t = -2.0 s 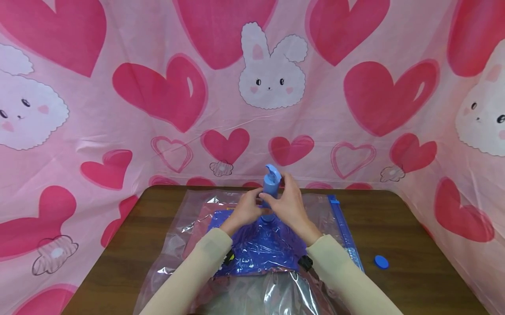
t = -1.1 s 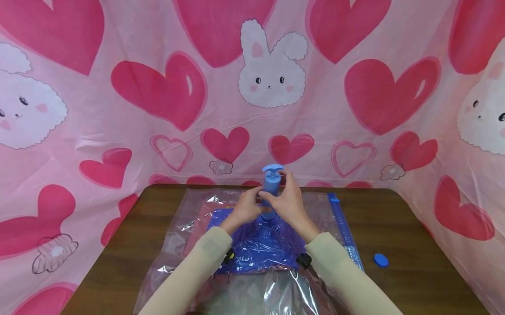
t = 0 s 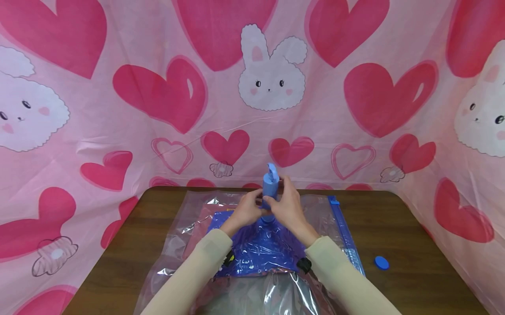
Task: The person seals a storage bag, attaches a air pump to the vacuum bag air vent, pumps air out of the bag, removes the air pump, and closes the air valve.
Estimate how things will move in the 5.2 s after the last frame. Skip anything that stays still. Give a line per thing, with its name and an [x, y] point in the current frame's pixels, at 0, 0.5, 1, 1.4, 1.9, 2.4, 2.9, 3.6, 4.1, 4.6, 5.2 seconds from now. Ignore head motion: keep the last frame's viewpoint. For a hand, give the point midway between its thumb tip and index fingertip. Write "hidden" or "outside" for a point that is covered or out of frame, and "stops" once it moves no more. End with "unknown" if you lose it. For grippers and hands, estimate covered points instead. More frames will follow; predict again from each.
left hand: [271, 204] [271, 205] [271, 204] [271, 204] [271, 204] [272, 203] [272, 203] [272, 202] [243, 201] [176, 219] [172, 230]

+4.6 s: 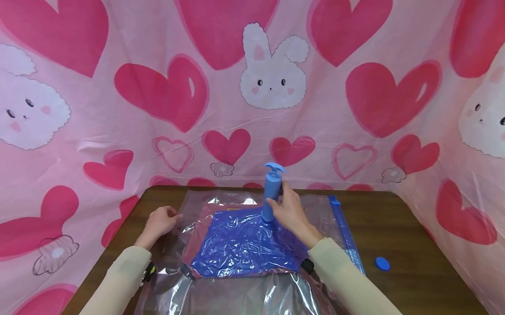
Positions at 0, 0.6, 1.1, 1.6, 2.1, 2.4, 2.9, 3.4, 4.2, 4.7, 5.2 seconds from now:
blue hand air pump: [271, 192] [271, 192] [274, 191] [280, 193] [286, 194] [292, 195] [299, 197] [305, 197] [318, 199] [325, 199] [334, 201]
left hand: [177, 218] [173, 230] [171, 234] stops
right hand: [272, 190] [272, 189] [275, 189] [281, 191] [288, 193] [294, 193] [302, 195] [308, 195] [321, 197] [329, 198] [339, 199]

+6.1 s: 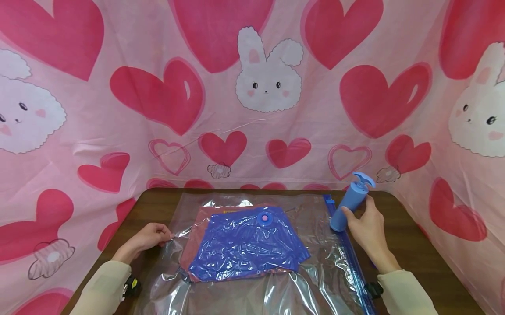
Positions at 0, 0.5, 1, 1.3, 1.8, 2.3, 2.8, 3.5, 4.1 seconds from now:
blue hand air pump: [350, 203] [360, 204] [370, 207] [376, 210] stops
right hand: [356, 203] [366, 205] [377, 207] [383, 210] [383, 211] [383, 215] [380, 251] [375, 265] [375, 263]

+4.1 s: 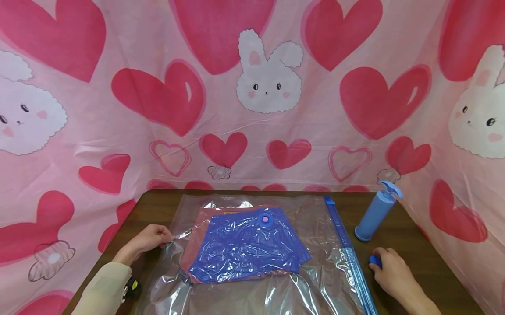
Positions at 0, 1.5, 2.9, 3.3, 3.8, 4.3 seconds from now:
round blue valve cap: [375, 260] [341, 237] [299, 225] [287, 222] [275, 219] [266, 218]
right hand: [376, 264] [340, 240] [299, 226] [284, 223] [272, 222] [264, 220]

